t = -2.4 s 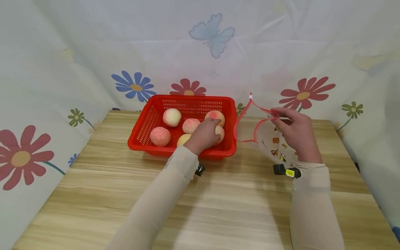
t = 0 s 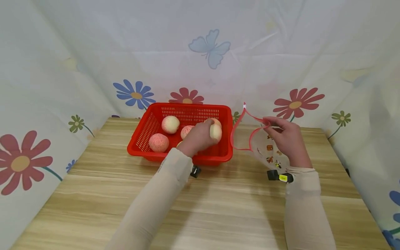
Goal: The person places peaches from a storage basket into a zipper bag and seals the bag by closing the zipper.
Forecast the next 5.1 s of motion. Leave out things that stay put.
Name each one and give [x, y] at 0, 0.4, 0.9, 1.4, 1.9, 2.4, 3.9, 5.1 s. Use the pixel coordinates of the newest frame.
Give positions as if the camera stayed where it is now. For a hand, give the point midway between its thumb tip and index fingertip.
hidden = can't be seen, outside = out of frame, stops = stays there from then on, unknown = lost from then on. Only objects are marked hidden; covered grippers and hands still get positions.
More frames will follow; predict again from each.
cream peach with pink blush: [214, 132] [218, 131] [223, 128] [229, 126] [235, 132] [245, 139] [270, 145] [270, 145]
yellow peach: [181, 145] [181, 145] [181, 145] [181, 145] [181, 145] [181, 145] [181, 145] [193, 147]
left hand: [212, 133] [215, 131] [220, 129] [226, 126] [232, 131] [233, 131] [203, 133] [191, 142]

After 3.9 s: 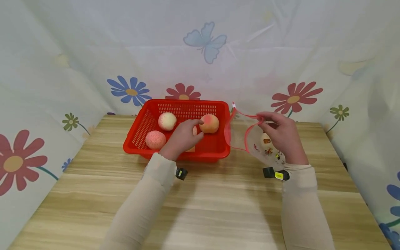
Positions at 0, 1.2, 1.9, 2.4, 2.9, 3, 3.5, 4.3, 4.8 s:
yellow peach: [189, 148] [188, 145] [189, 144] [189, 144] [191, 142] [192, 141] [195, 136] [203, 131] [208, 129]
left hand: [200, 129] [188, 139] [189, 144] [188, 143] [189, 139] [190, 138] [194, 136] [200, 131] [204, 127]

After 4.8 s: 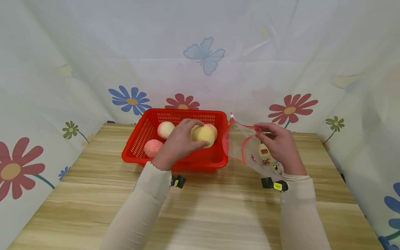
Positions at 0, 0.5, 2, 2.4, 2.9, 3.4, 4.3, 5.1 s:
yellow peach: [203, 137] [209, 136] [227, 143] [245, 153] [273, 167] stops
left hand: [202, 135] [208, 135] [225, 144] [226, 143] [221, 143] [216, 141] [206, 140] [194, 139]

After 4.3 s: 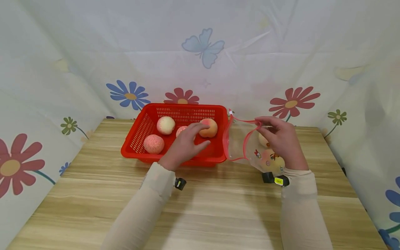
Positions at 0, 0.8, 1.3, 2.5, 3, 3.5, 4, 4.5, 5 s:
left hand: [206, 135] [194, 134] [188, 134] [173, 134] [166, 134] [162, 135] [161, 138] [162, 144] [161, 147]

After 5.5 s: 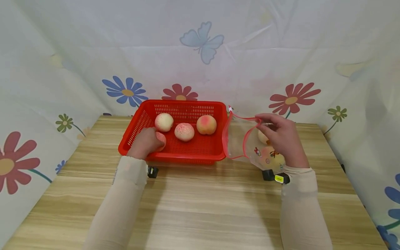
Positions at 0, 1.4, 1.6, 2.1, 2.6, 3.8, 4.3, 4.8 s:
pink speckled peach: [158, 141] [162, 132] [164, 132] [168, 130] [172, 128] [184, 128] [187, 127] [191, 128]
left hand: [160, 143] [163, 132] [164, 131] [167, 129] [172, 128] [183, 127] [187, 126] [190, 126]

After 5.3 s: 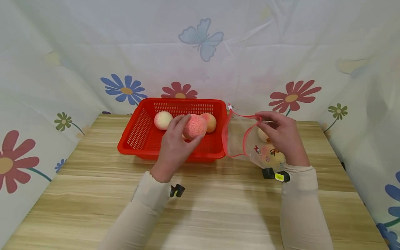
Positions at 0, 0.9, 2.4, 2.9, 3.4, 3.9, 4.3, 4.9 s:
pink speckled peach: [194, 128] [207, 132] [225, 138] [228, 137] [229, 135] [251, 149] [253, 151] [254, 151]
left hand: [193, 126] [204, 131] [223, 138] [226, 137] [227, 134] [225, 132] [223, 135] [215, 133]

